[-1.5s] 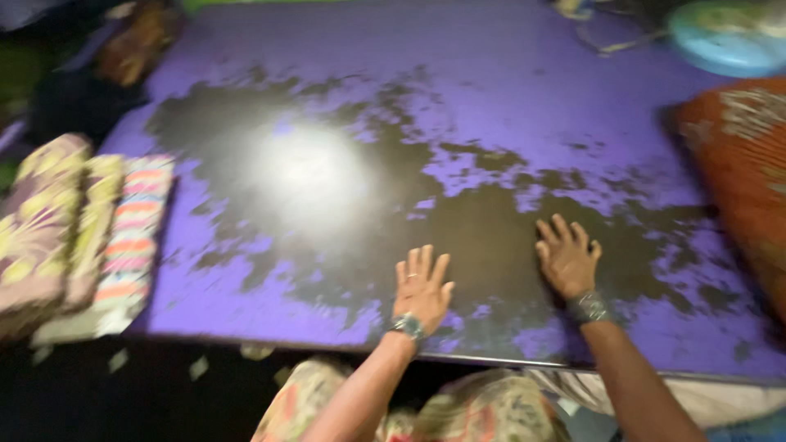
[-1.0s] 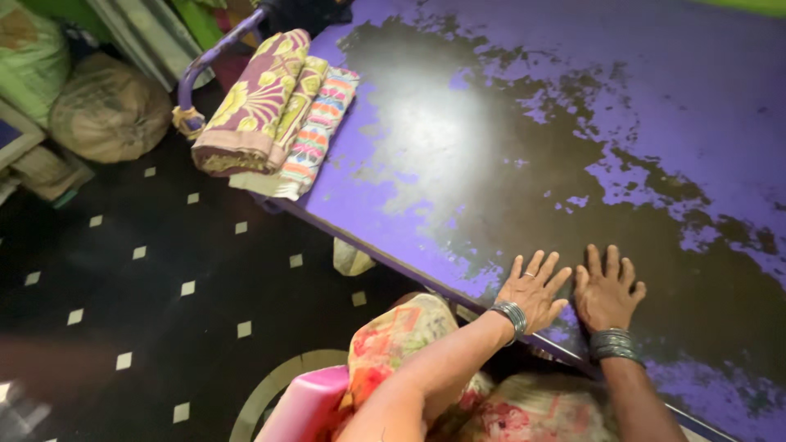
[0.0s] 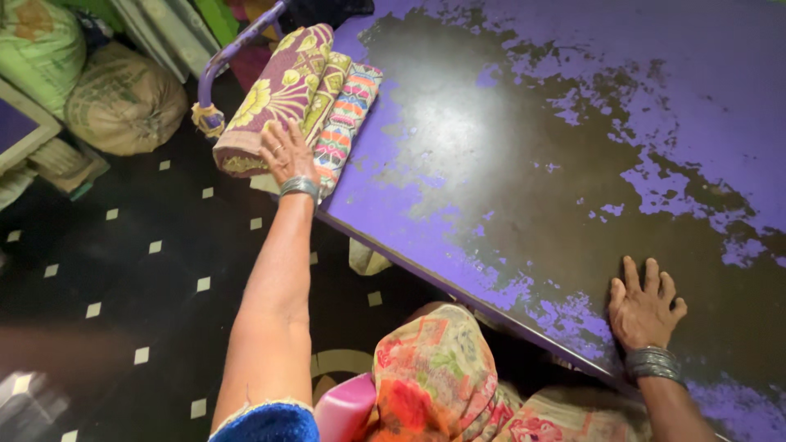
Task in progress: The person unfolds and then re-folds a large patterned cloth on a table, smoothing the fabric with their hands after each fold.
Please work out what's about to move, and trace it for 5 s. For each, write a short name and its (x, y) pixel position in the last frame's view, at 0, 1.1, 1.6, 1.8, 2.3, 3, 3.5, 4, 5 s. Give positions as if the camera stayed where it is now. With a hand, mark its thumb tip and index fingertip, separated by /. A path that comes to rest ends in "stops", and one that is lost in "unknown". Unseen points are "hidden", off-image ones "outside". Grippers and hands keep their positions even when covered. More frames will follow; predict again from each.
maroon and yellow floral cloth: (278, 101) (280, 115) (475, 135) (560, 207) (559, 213) (590, 265) (674, 302) (667, 293) (638, 323)
left hand: (304, 149)/(285, 109) (254, 54)/(244, 56) (418, 118)/(391, 126) (540, 252)/(517, 230) (543, 271)/(516, 247) (468, 242)/(455, 237) (580, 299)/(578, 261) (601, 297)/(633, 269) (452, 247)/(457, 217)
right hand: (615, 284)/(628, 259) (619, 292)/(633, 267) (621, 298)/(636, 274) (627, 296)/(643, 274) (599, 266)/(616, 251) (703, 303)/(755, 266) (705, 354)/(757, 333) (683, 350)/(680, 307) outside

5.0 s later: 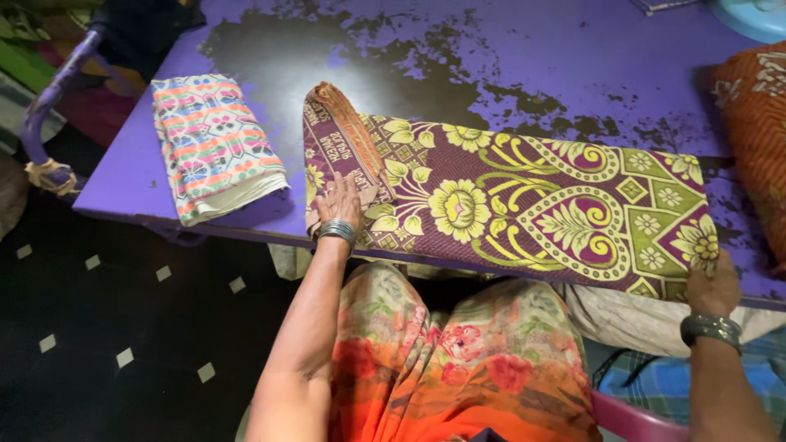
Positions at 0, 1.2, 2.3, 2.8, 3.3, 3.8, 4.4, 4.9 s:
maroon and yellow floral cloth: (504, 203) (481, 199) (463, 183) (483, 187) (493, 190) (487, 183) (477, 195) (462, 200)
folded white cloth with multicolour pattern: (216, 147) (169, 123) hidden hidden hidden (197, 128) stops
left hand: (354, 201)/(350, 174) (224, 185)/(191, 194) unknown
right hand: (693, 256)/(707, 246) (701, 251)/(710, 238) (758, 266)/(751, 266) (723, 255)/(734, 251) (738, 253)/(741, 251) (746, 259)/(751, 244) (785, 222)/(777, 208) (672, 165)/(671, 149)

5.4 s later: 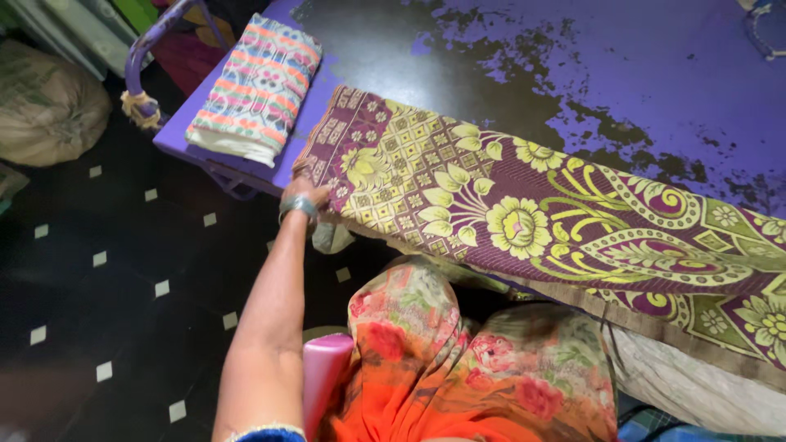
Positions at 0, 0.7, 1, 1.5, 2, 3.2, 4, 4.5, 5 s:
maroon and yellow floral cloth: (522, 221) (543, 157) (528, 150) stops
left hand: (323, 192)/(311, 189) outside (447, 81)/(426, 49) (400, 174)/(366, 158) (445, 184)/(422, 158) (439, 184)/(416, 159) (481, 209)/(468, 181) (391, 187)/(370, 162) (418, 191)/(403, 162)

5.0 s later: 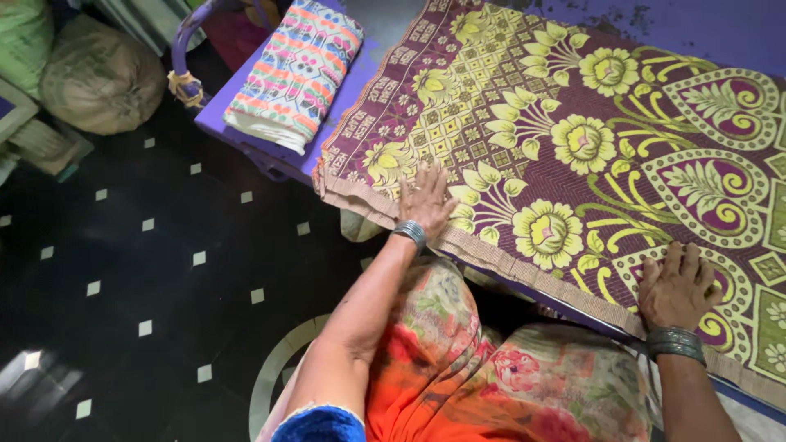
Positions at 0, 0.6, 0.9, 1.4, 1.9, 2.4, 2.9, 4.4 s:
left hand: (452, 195)/(436, 163) (400, 172)/(363, 150) (443, 184)/(426, 155) (344, 181)/(307, 180) (372, 136)/(375, 134) (484, 85)/(478, 87) (309, 152)/(317, 165) (340, 161)/(328, 148)

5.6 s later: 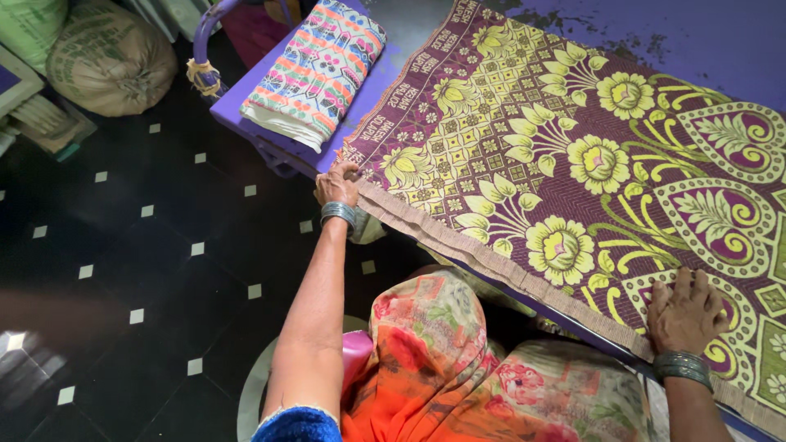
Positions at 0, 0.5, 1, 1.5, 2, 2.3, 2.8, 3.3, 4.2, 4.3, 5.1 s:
maroon and yellow floral cloth: (589, 182) (593, 185) (591, 188) (595, 187) (594, 164) stops
left hand: (346, 180)/(356, 166) (342, 178)/(351, 162) (336, 177)/(335, 173) (329, 189)/(324, 184) (482, 198)/(469, 164) (484, 192)/(469, 160) (483, 192)/(473, 160) (487, 193)/(480, 162) (488, 191)/(481, 158) (487, 191)/(481, 158) (582, 212)/(577, 174)
right hand: (657, 286)/(681, 277) (659, 288)/(683, 275) (658, 291)/(684, 277) (657, 285)/(684, 266) (624, 262)/(653, 240) (730, 291)/(772, 283) (699, 250)/(733, 236) (619, 182)/(648, 159) (743, 200)/(771, 202) outside (668, 220)/(695, 203)

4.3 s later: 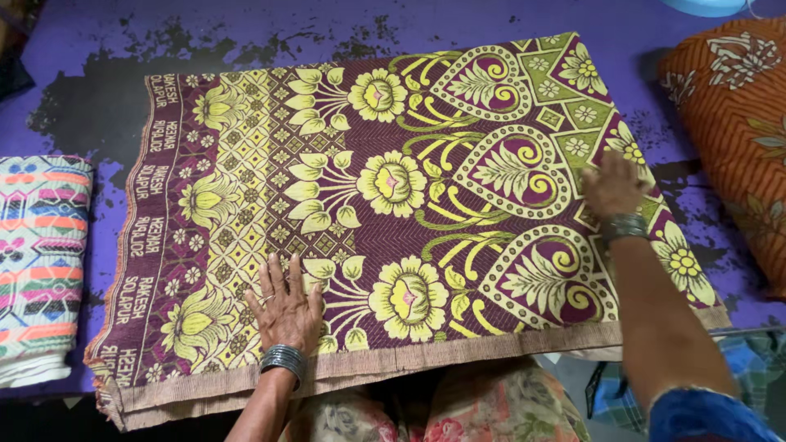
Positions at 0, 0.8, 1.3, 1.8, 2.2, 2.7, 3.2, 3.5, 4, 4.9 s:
left hand: (317, 286)/(292, 254) (418, 257)/(396, 221) (317, 228)/(290, 206) (323, 205)/(302, 180) (193, 210)/(157, 199) (224, 183)/(201, 164) (224, 211)/(182, 197) (378, 217)/(352, 187) (327, 287)/(296, 257) (326, 280)/(293, 253)
right hand: (581, 172)/(601, 152) (492, 224)/(504, 196) (497, 231)/(508, 204) (495, 232)/(506, 204) (497, 230)/(507, 203) (498, 229)/(507, 202) (498, 230)/(509, 204) (501, 230)/(512, 203) (502, 227)/(514, 199) (567, 261)/(585, 232)

